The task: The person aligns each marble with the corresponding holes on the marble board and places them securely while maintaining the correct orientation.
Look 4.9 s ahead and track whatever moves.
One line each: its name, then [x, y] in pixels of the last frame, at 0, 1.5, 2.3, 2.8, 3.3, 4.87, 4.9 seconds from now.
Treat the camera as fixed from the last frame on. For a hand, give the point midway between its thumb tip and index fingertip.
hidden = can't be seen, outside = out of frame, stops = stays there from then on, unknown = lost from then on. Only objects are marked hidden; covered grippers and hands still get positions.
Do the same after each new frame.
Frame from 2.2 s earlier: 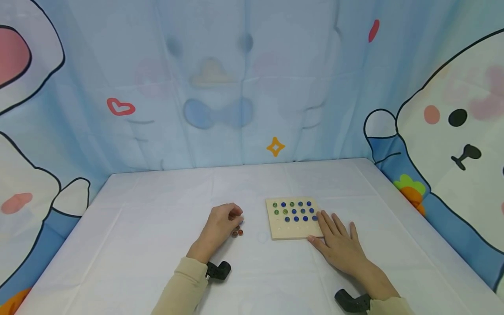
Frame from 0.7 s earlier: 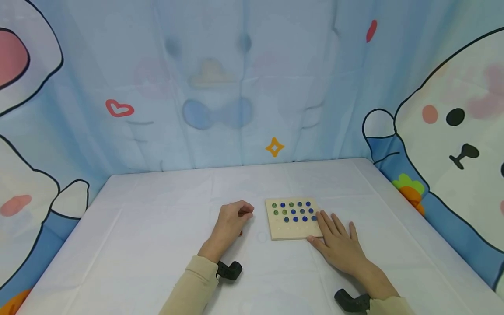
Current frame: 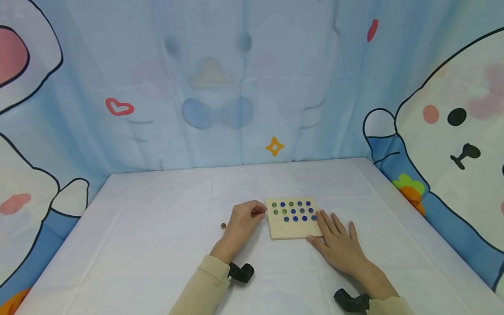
blue glass marble: [265, 214] [278, 219] stops
left hand: [280, 211] [293, 215] [276, 210] [260, 208] [248, 212] [252, 215] [253, 215]

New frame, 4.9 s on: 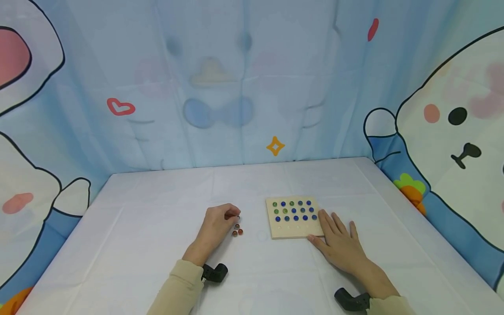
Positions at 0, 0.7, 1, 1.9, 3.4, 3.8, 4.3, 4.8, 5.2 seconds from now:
blue glass marble: [238, 218] [259, 214] [268, 213] [293, 218] [318, 225] stops
left hand: [254, 214] [274, 212] [282, 211] [308, 215] [332, 220] [331, 220] [330, 217] [317, 215] [301, 211]

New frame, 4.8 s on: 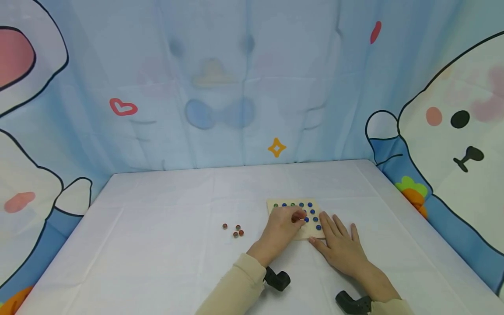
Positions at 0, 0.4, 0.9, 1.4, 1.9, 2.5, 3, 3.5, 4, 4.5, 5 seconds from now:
red-brown glass marble: [224, 226] [224, 226] [224, 226] [224, 226] [224, 226] [225, 224] [225, 225] [226, 222] [233, 219] [246, 216] [260, 216]
left hand: [318, 217] [302, 212] [281, 208] [261, 206] [246, 210] [241, 219] [241, 220] [243, 218] [248, 215] [261, 213] [274, 214]

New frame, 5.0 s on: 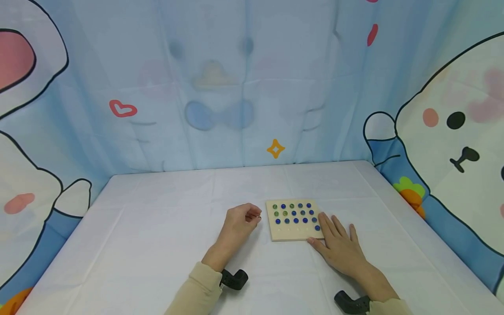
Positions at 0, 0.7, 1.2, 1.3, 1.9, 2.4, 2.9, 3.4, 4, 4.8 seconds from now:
red-brown glass marble: [259, 217] [276, 217] [286, 220] [289, 220] [302, 223] [308, 227] stops
left hand: [274, 214] [291, 215] [301, 216] [303, 217] [316, 219] [321, 223] [322, 223] [317, 220] [299, 215] [275, 214]

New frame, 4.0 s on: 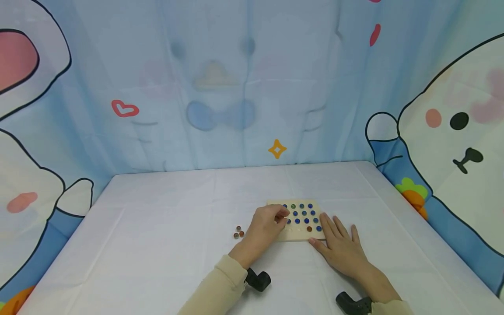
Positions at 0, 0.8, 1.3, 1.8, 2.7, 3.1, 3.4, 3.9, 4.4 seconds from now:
red-brown glass marble: [239, 228] [239, 228] [239, 228] [239, 228] [239, 227] [240, 225] [242, 221] [252, 219] [269, 220]
left hand: [300, 215] [276, 214] [264, 215] [255, 219] [255, 223] [256, 222] [258, 219] [267, 217] [283, 216]

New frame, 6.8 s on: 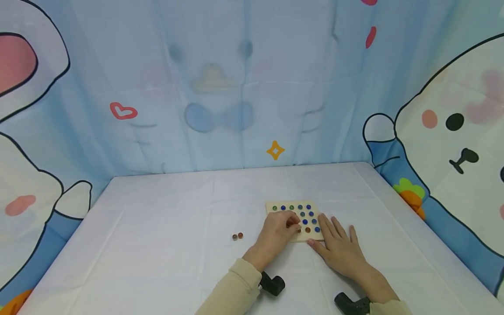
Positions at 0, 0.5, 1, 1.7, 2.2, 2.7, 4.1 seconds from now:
red-brown glass marble: [235, 237] [235, 237] [235, 237] [235, 237] [235, 237] [235, 237] [241, 227]
left hand: [312, 222] [299, 217] [283, 215] [264, 217] [254, 221] [250, 228] [258, 224]

